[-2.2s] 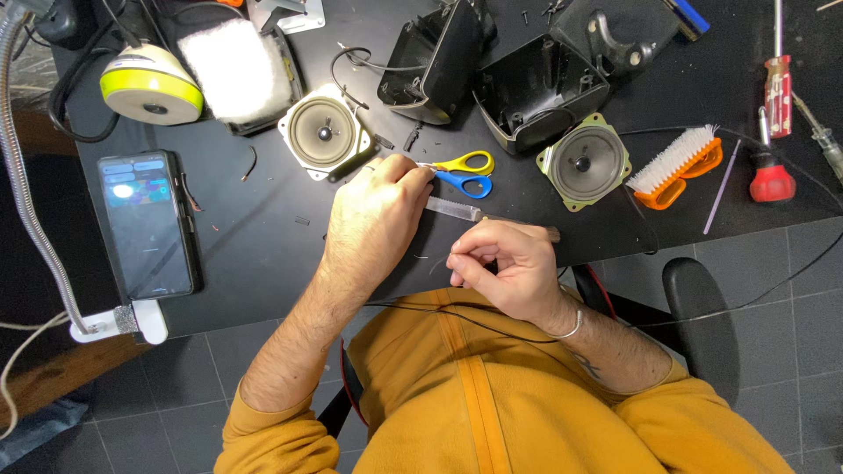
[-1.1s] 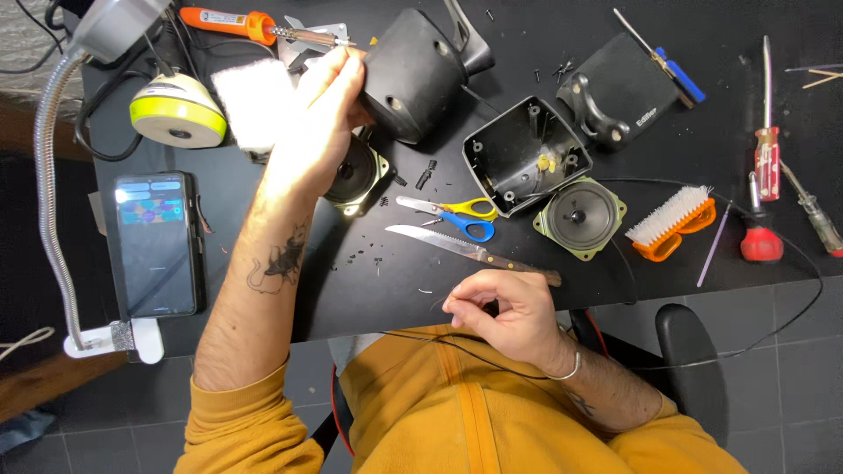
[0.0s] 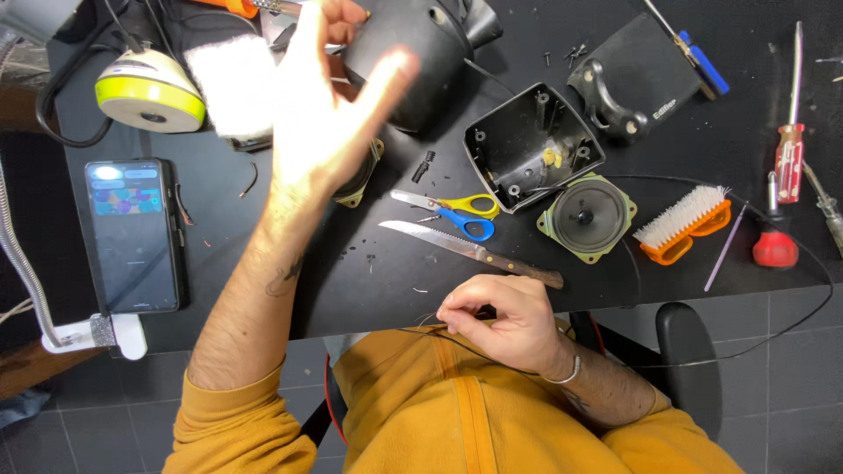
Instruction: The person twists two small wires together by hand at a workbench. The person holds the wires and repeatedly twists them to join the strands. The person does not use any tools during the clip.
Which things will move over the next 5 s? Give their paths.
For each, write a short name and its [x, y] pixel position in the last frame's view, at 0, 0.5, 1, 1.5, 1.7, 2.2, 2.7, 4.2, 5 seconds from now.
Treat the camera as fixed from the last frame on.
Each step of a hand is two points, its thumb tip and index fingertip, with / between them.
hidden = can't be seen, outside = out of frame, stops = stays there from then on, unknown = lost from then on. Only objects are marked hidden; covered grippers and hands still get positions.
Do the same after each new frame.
black plastic speaker housing: [415, 55] [435, 59] [438, 56] [438, 80] stops
thin black cable with stripped wire ends: [520, 371] [516, 373] [514, 377] [507, 384] [499, 383] [496, 387] [498, 399] [477, 393] [474, 387]
small metal audio jack plug: [428, 219] [428, 219] [428, 219] [428, 219] [423, 222] [410, 230] [395, 238] [399, 294] [401, 295]
left hand: [408, 59]/[363, 24] [430, 93]/[398, 53] [409, 79]/[392, 65] [406, 116]/[378, 77] [429, 215]/[403, 210] [426, 213]/[422, 219] [403, 241]/[403, 221] [393, 294]/[377, 276] [399, 296]/[384, 273]
right hand: [440, 310]/[449, 311] [439, 307]/[446, 309] [441, 303]/[448, 303] [442, 287]/[453, 286] [445, 286]/[459, 284] [449, 283]/[454, 275] [449, 285]/[451, 279] [418, 299]/[421, 296] [419, 296]/[423, 296]

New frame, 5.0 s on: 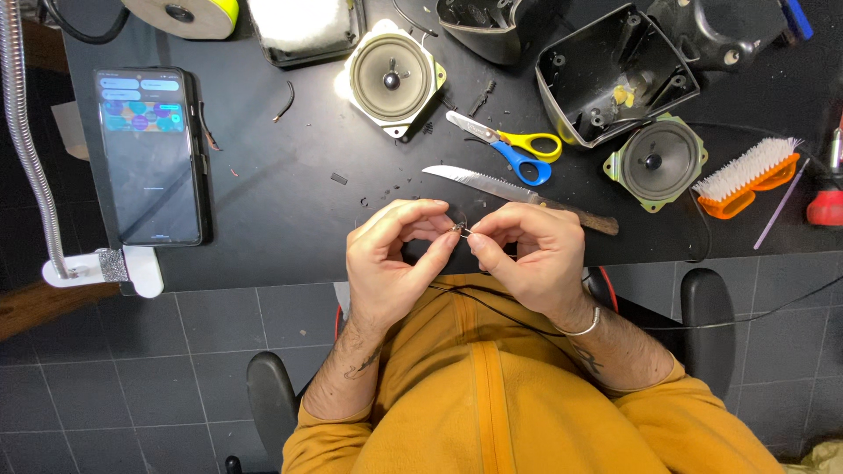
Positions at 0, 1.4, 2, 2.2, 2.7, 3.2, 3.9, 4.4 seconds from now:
left hand: [454, 232]/[441, 205] [462, 234]/[448, 205] [465, 229]/[461, 222] [466, 228]/[462, 220] [466, 231]/[465, 225] [443, 216]/[446, 211] [461, 227]/[460, 222] [460, 228]/[460, 225]

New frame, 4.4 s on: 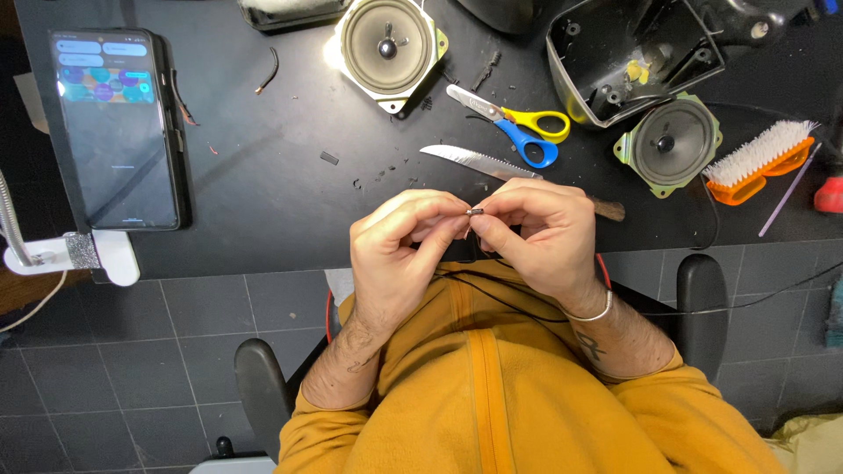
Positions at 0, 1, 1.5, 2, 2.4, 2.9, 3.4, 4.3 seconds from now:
small metal audio jack plug: [474, 211] [467, 212] [467, 212] [468, 213] [469, 215] [470, 217] [469, 217] [472, 240]
left hand: [462, 212]/[463, 209] [451, 212]/[455, 205] [457, 218]/[460, 211] [460, 221]/[464, 214] [476, 228]/[476, 208] [458, 220]/[460, 208] [458, 220]/[460, 210] [462, 243]/[465, 235]
right hand: [476, 216]/[482, 219] [472, 216]/[476, 220] [467, 216]/[472, 208] [466, 215]/[467, 210] [479, 213]/[481, 210] [482, 219]/[483, 212] [477, 222]/[485, 207] [493, 234]/[479, 227]

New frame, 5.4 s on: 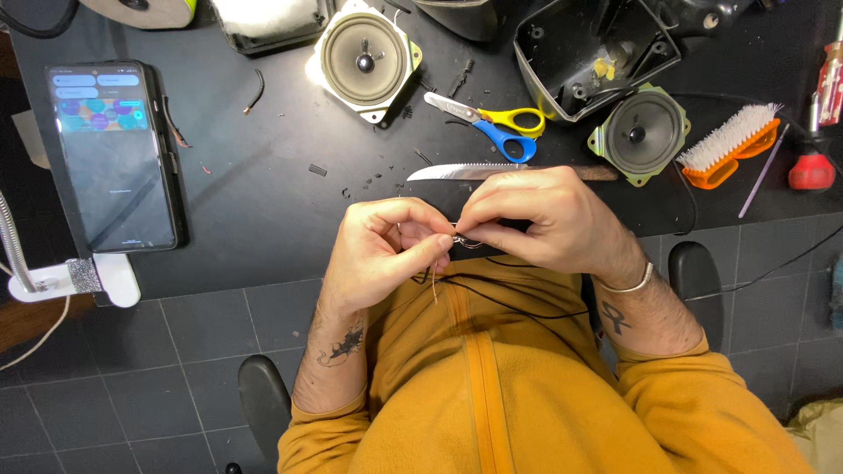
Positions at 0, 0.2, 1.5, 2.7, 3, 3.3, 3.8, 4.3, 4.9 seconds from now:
small metal audio jack plug: [457, 238] [456, 233] [452, 220] stops
left hand: [447, 241]/[450, 236] [446, 236]/[449, 231] [445, 226]/[449, 215] [443, 229]/[450, 224] [445, 230]/[450, 223] [443, 227]/[448, 222] [439, 225]/[443, 218] stops
right hand: [463, 229]/[460, 234] [472, 207]/[458, 206] [459, 218]/[462, 222] [467, 212]/[449, 224] [462, 213]/[453, 221] [459, 211]/[453, 218] [467, 217]/[453, 223] [457, 218]/[454, 223] [458, 215]/[456, 220]

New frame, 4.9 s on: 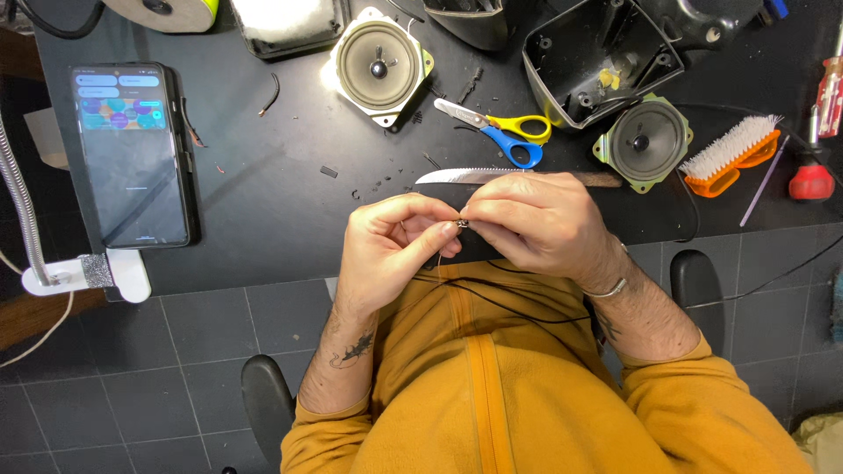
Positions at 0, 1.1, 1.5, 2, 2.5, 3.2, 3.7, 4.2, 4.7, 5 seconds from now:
small metal audio jack plug: [462, 224] [463, 246] [456, 239] [456, 241] [465, 252] stops
left hand: [451, 225]/[455, 216] [457, 240]/[460, 237] [450, 240]/[451, 234] [450, 242]/[450, 235] [464, 248]/[466, 245] [456, 249]/[459, 248] [455, 253]/[458, 251] [461, 251]/[464, 249] [456, 251]/[459, 249] [455, 251]/[457, 249]
right hand: [469, 214]/[467, 219] [471, 243]/[467, 244] [469, 224]/[472, 232] [468, 231]/[469, 241] [463, 241]/[475, 255] [468, 237]/[472, 241] [484, 236]/[468, 249] [472, 246]/[463, 247] [468, 258]/[472, 227] [468, 236]/[470, 247]

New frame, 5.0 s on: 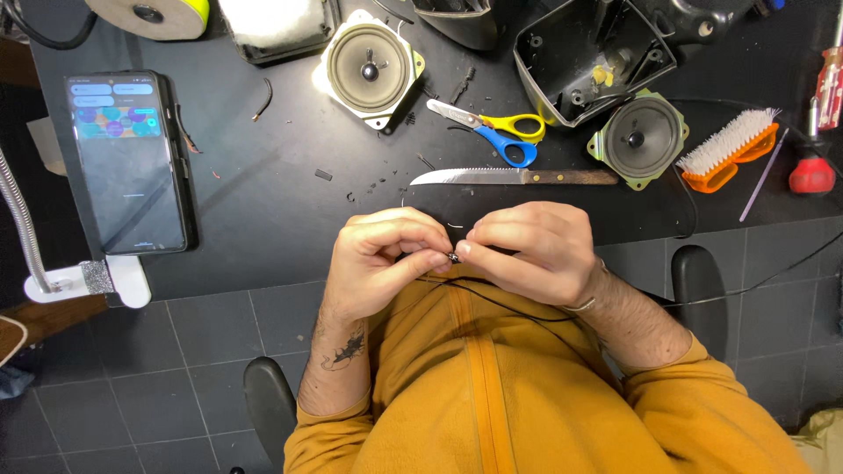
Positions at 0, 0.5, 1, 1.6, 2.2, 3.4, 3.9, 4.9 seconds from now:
small metal audio jack plug: [453, 257] [453, 258] [444, 236] [448, 227] hidden [445, 250] [444, 253] [440, 257]
left hand: [447, 254]/[449, 252] [446, 255]/[448, 252] [446, 243]/[443, 214] [456, 236]/[452, 209] [454, 240]/[458, 227] [441, 242]/[447, 238] [449, 239]/[448, 235] [436, 246]/[433, 239]
right hand: [459, 239]/[461, 251] [463, 243]/[463, 254] [457, 238]/[454, 238] [449, 224]/[454, 233] [456, 230]/[462, 241] [458, 243]/[457, 252] [451, 233]/[448, 238] [463, 253]/[451, 256]

